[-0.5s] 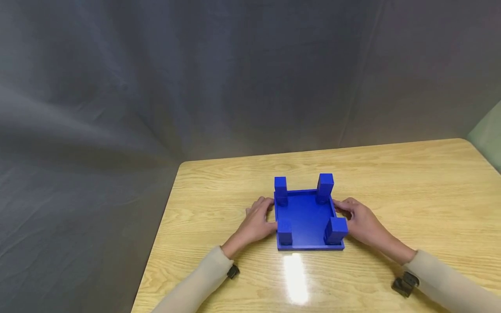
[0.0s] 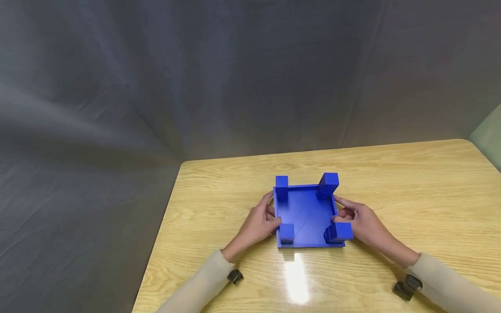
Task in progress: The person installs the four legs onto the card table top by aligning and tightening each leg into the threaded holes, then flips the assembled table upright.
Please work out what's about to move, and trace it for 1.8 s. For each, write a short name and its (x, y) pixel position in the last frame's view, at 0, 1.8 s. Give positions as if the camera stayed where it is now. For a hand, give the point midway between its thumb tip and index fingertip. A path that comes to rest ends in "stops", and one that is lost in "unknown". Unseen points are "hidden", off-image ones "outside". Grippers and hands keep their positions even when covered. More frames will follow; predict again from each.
blue table leg: (339, 233) (363, 244)
blue square table top with legs: (307, 216) (321, 205)
right hand: (338, 207) (355, 208)

